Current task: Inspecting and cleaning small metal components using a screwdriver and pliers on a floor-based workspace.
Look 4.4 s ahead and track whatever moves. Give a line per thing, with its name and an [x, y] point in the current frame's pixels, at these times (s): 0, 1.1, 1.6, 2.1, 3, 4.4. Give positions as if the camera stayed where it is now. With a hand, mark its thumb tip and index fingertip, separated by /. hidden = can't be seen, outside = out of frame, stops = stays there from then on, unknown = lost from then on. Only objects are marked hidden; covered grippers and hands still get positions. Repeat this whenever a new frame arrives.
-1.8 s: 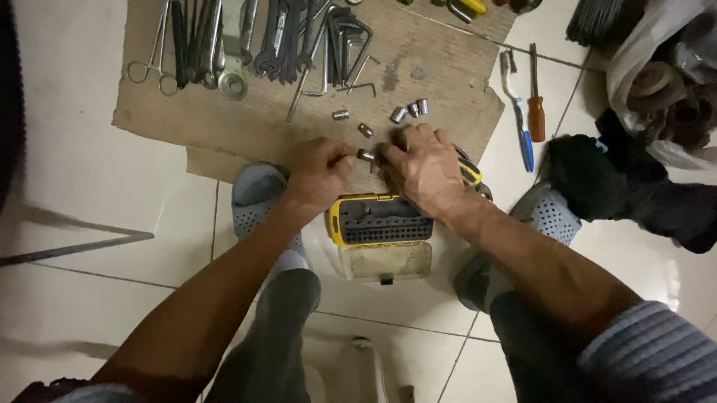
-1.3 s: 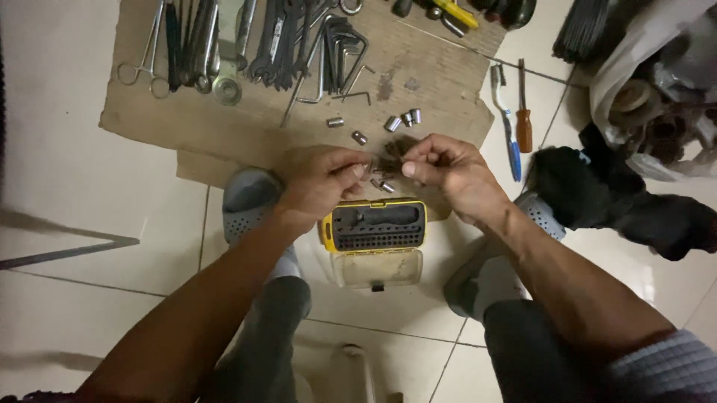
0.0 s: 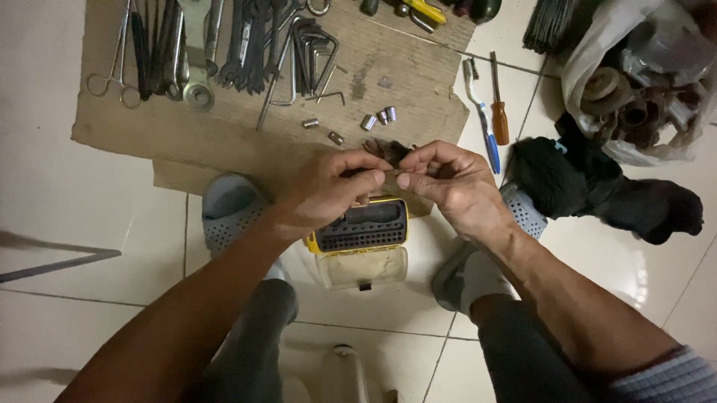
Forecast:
small chrome socket: [387, 172] [383, 172] [404, 165] [465, 139] hidden hidden
rusty screwdriver bit: [395, 172] [392, 172] [410, 164] [472, 138] hidden hidden
left hand: [378, 174]/[386, 165] [375, 173]/[382, 168] [401, 179]/[404, 160] [465, 142]/[467, 125] [333, 151]/[339, 156] [325, 175]/[326, 162]
right hand: [398, 184]/[404, 165] [400, 185]/[403, 173] [410, 170]/[413, 159] [480, 144]/[468, 145] [395, 177]/[391, 175] [401, 151]/[405, 137]

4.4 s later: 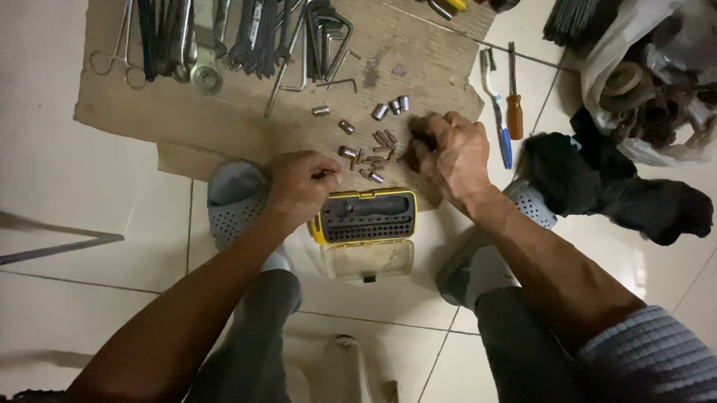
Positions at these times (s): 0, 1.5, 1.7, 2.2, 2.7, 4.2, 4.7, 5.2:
small chrome socket: hidden [403, 156] [411, 159] [414, 159] hidden hidden [391, 170] [410, 178]
left hand: [337, 168]/[338, 154] [393, 154]/[405, 142] [400, 151]/[414, 145] [402, 153]/[419, 146] [365, 149]/[369, 144] [359, 174]/[361, 158] [382, 166]/[386, 166] [407, 175]/[412, 180]
right hand: [414, 145]/[420, 131] [422, 178]/[424, 160] [433, 178]/[435, 162] [429, 179]/[436, 149] [445, 164]/[442, 160] [409, 174]/[417, 163] [426, 176]/[421, 159] [433, 174]/[427, 159]

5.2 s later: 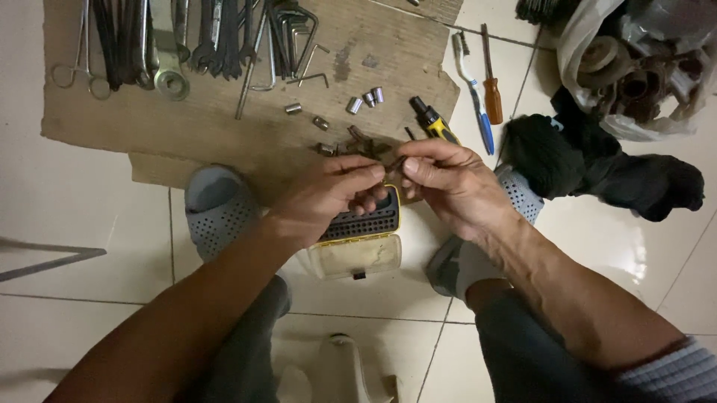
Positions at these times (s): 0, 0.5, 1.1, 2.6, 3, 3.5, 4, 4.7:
yellow and black screwdriver: [435, 124] [435, 124] [435, 124] [435, 124] [435, 124] [435, 124] [439, 133] [419, 172]
small chrome socket: [384, 170] [385, 164] [383, 167] [382, 158] [386, 158] [398, 162] [363, 137] [342, 120]
rusty socket adapter bit: [398, 163] [395, 162] [391, 166] [395, 161] [401, 159] [391, 155] [382, 151] [361, 132]
left hand: [379, 167]/[389, 172] [373, 163]/[384, 166] [372, 161]/[377, 157] [371, 152]/[382, 144] [388, 170]/[391, 144] [405, 172]/[405, 148] [369, 142]/[381, 140] [349, 124]/[350, 114]
right hand: [406, 164]/[399, 149] [405, 167]/[401, 156] [395, 168]/[396, 162] [403, 166]/[400, 161] [408, 162]/[402, 157] [413, 175]/[400, 174] [428, 141]/[444, 118] [435, 179]/[428, 153]

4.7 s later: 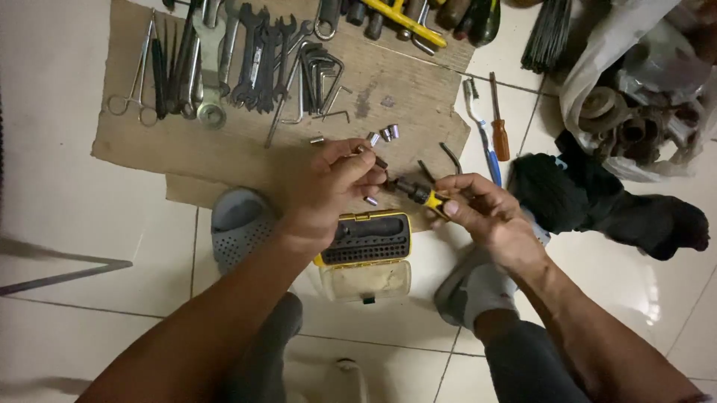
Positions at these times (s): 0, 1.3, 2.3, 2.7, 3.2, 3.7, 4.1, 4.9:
yellow and black screwdriver: [431, 199] [428, 195] [433, 212] [433, 221] [430, 221] [440, 218] [441, 213] [444, 224]
small chrome socket: [362, 150] [367, 157] [384, 186] [390, 186] [399, 188] [409, 189] [421, 192] hidden
rusty socket adapter bit: [379, 161] [381, 166] [394, 195] [390, 207] [391, 207] hidden hidden hidden
left hand: [368, 154]/[369, 145] [368, 164]/[368, 150] [381, 186]/[379, 177] [383, 180]/[380, 207] [382, 171]/[368, 216] [403, 202]/[409, 179] [423, 210]/[424, 186] [383, 192]/[389, 198]
right hand: [446, 206]/[439, 182] [432, 213]/[432, 178] [417, 226]/[428, 195] [422, 235]/[418, 217] [429, 224]/[418, 227] [426, 227]/[409, 207] [427, 230]/[409, 205] [420, 221]/[404, 214]

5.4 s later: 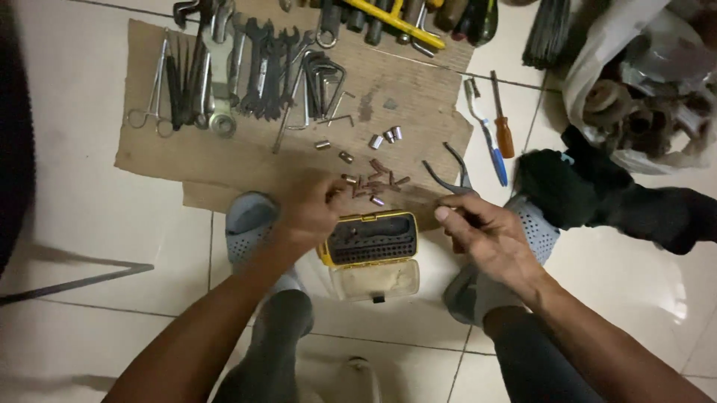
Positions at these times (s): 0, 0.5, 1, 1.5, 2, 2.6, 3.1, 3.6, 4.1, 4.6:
yellow and black screwdriver: [464, 218] [455, 219] [449, 232] [440, 209] [441, 218] [448, 216] [447, 216] [439, 219] [422, 216] [432, 219]
small chrome socket: [323, 144] [323, 144] [358, 163] [399, 185] [410, 201] [412, 203] [396, 196] [405, 205] stops
rusty socket adapter bit: hidden hidden [427, 196] [409, 192] [413, 198] [418, 205] [417, 201] hidden hidden hidden
left hand: [340, 184]/[341, 180] [313, 168]/[310, 163] [324, 142]/[324, 146] [391, 181]/[396, 176] [403, 192]/[405, 183] [401, 199]/[411, 186] [388, 186]/[395, 183] [394, 192]/[395, 191] [394, 199]/[397, 200] [397, 197]/[399, 199]
right hand: [442, 212]/[436, 209] [440, 209]/[435, 205] [432, 205]/[423, 190] [421, 212]/[415, 193] [423, 217]/[408, 200] [428, 218]/[417, 201] [424, 213]/[414, 198] [425, 214]/[412, 203] [416, 218]/[415, 214] [420, 222]/[422, 214]

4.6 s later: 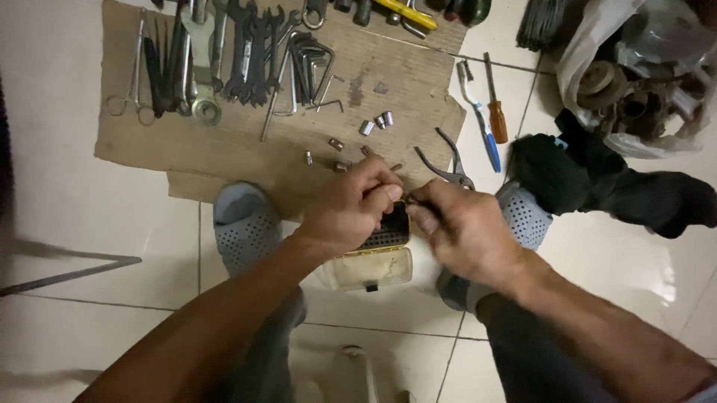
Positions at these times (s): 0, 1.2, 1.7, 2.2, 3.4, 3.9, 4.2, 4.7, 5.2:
yellow and black screwdriver: [428, 208] [403, 216] [432, 216] [427, 219] [420, 209] [433, 226] [426, 214] [419, 215] [424, 229]
small chrome socket: [401, 199] hidden hidden [297, 163] stops
small chrome socket: [342, 167] [342, 167] [342, 167] [342, 167] [378, 169] [388, 180] [385, 184] [390, 192] [391, 207]
rusty socket adapter bit: hidden hidden hidden [401, 188] [393, 182] [395, 188] [394, 192] [398, 200] [399, 214]
left hand: [392, 186]/[394, 189] [384, 202]/[386, 214] [313, 166]/[309, 169] [309, 162]/[286, 155] [368, 161]/[379, 159] [381, 176]/[386, 165] [381, 185]/[388, 172] [376, 185]/[393, 177] [379, 199]/[395, 196]
right hand: [415, 212]/[418, 203] [401, 226]/[411, 228] [421, 222]/[419, 224] [411, 219]/[411, 201] [413, 210]/[404, 190] [416, 215]/[405, 199] [409, 214]/[402, 204] [408, 217]/[404, 207] [410, 233]/[399, 220]

